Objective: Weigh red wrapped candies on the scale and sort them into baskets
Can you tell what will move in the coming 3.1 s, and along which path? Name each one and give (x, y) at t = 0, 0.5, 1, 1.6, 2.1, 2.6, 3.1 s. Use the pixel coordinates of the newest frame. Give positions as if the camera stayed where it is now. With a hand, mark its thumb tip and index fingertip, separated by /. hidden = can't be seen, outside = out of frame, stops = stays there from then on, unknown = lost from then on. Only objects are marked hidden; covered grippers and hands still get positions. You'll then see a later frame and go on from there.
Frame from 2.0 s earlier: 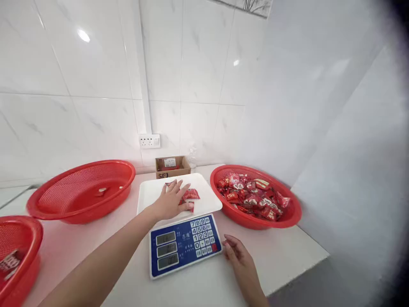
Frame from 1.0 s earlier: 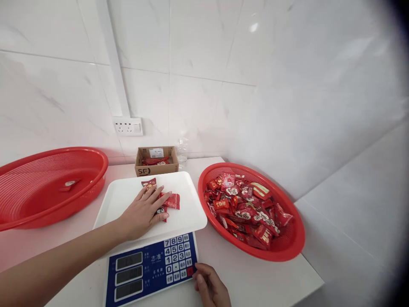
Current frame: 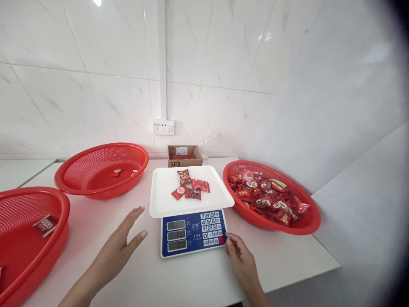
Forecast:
small orange-red candy: hidden hidden hidden (253, 199) (214, 200) (193, 196) (192, 185)
left hand: (144, 228)/(143, 207) (149, 211)/(150, 198) (160, 207)/(161, 193) (162, 211)/(164, 196) (194, 213)/(194, 212) (182, 204)/(184, 213) (173, 209)/(176, 216)
right hand: (228, 238)/(225, 235) (257, 195)/(250, 191) (262, 189)/(254, 184) (255, 199)/(250, 192) (212, 197)/(209, 198) (195, 194)/(193, 195) (195, 190)/(187, 189)

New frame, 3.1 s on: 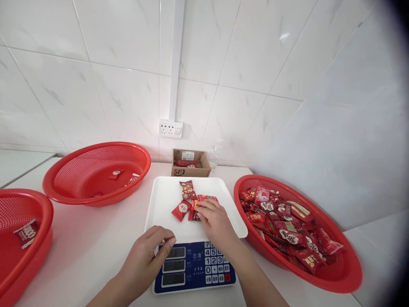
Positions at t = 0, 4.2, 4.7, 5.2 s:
red plastic basket: (98, 174) (84, 205) (78, 218) (102, 183)
left hand: (171, 239)/(173, 247) outside/(25, 239) (91, 267)/(109, 237) (52, 216)/(77, 210)

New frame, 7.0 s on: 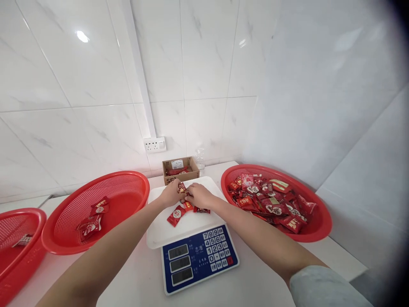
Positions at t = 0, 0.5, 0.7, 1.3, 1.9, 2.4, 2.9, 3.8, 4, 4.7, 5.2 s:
dark red candy with gold lettering: (181, 188) (188, 182) (187, 186) (183, 188) stops
red candy with white round label: (176, 216) (176, 216) (176, 216) (178, 211) (175, 214) (175, 214) (179, 209) (186, 200) (186, 201) (185, 212) (174, 217)
pinkish red candy packet: (199, 198) (201, 196) (201, 196) (201, 197) (191, 191) (188, 193) (188, 194) (192, 189) stops
left hand: (186, 187)/(184, 183) (187, 175)/(185, 181) (182, 178)/(181, 182) (187, 214)/(184, 208) (181, 194)/(185, 198) (186, 187)/(186, 199) (185, 187)/(188, 199) (191, 201)/(185, 189) (189, 196)/(187, 192) (183, 198)/(179, 212) (177, 207)/(178, 201)
right hand: (186, 197)/(188, 197) (189, 178)/(191, 184) (190, 181)/(191, 187) (202, 203)/(199, 196) (195, 193)/(189, 189) (194, 190)/(194, 199) (194, 189)/(197, 200) (188, 208)/(191, 212) (186, 207)/(191, 213) (189, 206)/(195, 218) (202, 210)/(196, 206)

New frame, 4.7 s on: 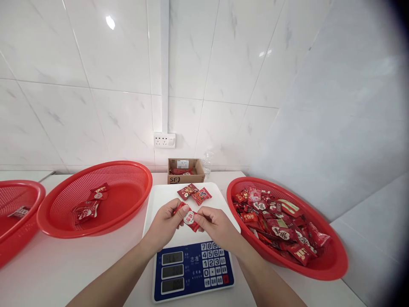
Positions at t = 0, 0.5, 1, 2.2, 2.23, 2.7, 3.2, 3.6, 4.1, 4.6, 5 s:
red candy with white round label: (189, 217) (174, 219) hidden hidden hidden hidden (181, 214) hidden hidden hidden hidden
pinkish red candy packet: (201, 196) (201, 196) (198, 197) hidden hidden hidden (194, 205) (198, 204) (201, 203) (201, 209) (200, 205)
maroon and black candy packet: hidden (202, 215) (200, 217) (200, 225) (200, 224) (199, 224) (198, 223) (200, 222) (190, 227) stops
left hand: (189, 202)/(182, 216) (179, 209)/(180, 202) (198, 214)/(194, 191) (193, 217)/(185, 190) (193, 216)/(185, 189) (190, 224)/(188, 189) (189, 210)/(184, 189) unknown
right hand: (194, 212)/(197, 226) (204, 217)/(198, 212) (197, 203)/(195, 191) (180, 200)/(182, 188) (179, 199)/(181, 188) (187, 219)/(186, 192) (191, 207)/(189, 192) (197, 208)/(195, 194) (199, 209)/(195, 208) (200, 211)/(194, 199) (202, 207)/(195, 200)

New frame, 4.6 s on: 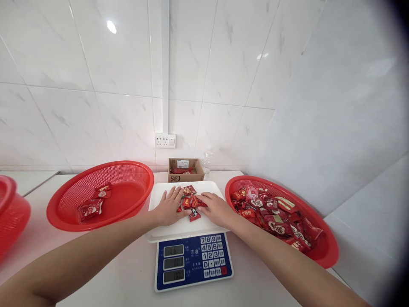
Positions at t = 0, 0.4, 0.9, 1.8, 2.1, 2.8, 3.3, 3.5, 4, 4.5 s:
left hand: (193, 211)/(184, 189) (195, 222)/(196, 201) (185, 214)/(195, 211) (180, 208)/(187, 204) (180, 208)/(185, 202) (178, 205)/(180, 186) (178, 201)/(185, 194) (179, 202)/(186, 195) (187, 200)/(188, 186) (175, 207)/(182, 194)
right hand: (199, 207)/(194, 196) (202, 203)/(195, 198) (198, 205)/(192, 199) (193, 202)/(187, 191) (188, 197)/(183, 188) (199, 202)/(194, 192) (193, 203)/(192, 197) (192, 213)/(190, 205) (193, 210)/(190, 202) (201, 199)/(196, 195)

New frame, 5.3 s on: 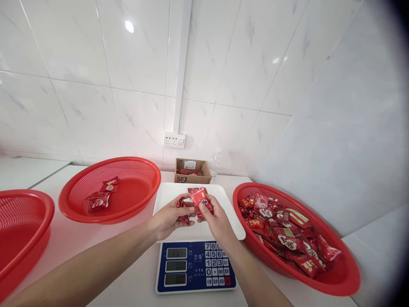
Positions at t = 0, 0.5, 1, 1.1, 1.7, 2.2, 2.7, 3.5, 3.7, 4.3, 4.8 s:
dark red candy with gold lettering: (195, 190) (195, 190) (195, 190) (195, 190) (196, 192) (189, 191) (144, 174) (143, 192) (144, 192) (146, 190) (149, 188)
red candy with white round label: (186, 203) (158, 182) (143, 194) (140, 197) (140, 197) (140, 197) (140, 197) hidden hidden hidden hidden
pinkish red candy packet: (200, 199) (163, 179) (141, 184) stops
maroon and black candy packet: (187, 219) (154, 187) (133, 202) (129, 205) stops
left hand: (198, 208)/(196, 199) (165, 185)/(162, 187) (168, 190)/(168, 180) (180, 202)/(182, 190) (182, 201)/(185, 205) (160, 184)/(161, 182) (151, 178)/(148, 181) (146, 188)/(145, 185) unknown
right hand: (199, 202)/(198, 194) (203, 208)/(200, 198) (202, 210)/(195, 206) (201, 209)/(195, 208) (202, 200)/(197, 189) (193, 191)/(189, 186) (195, 203)/(193, 190) (238, 231)/(234, 219) (243, 234)/(237, 222) (254, 230)/(246, 210) (268, 216)/(261, 209)

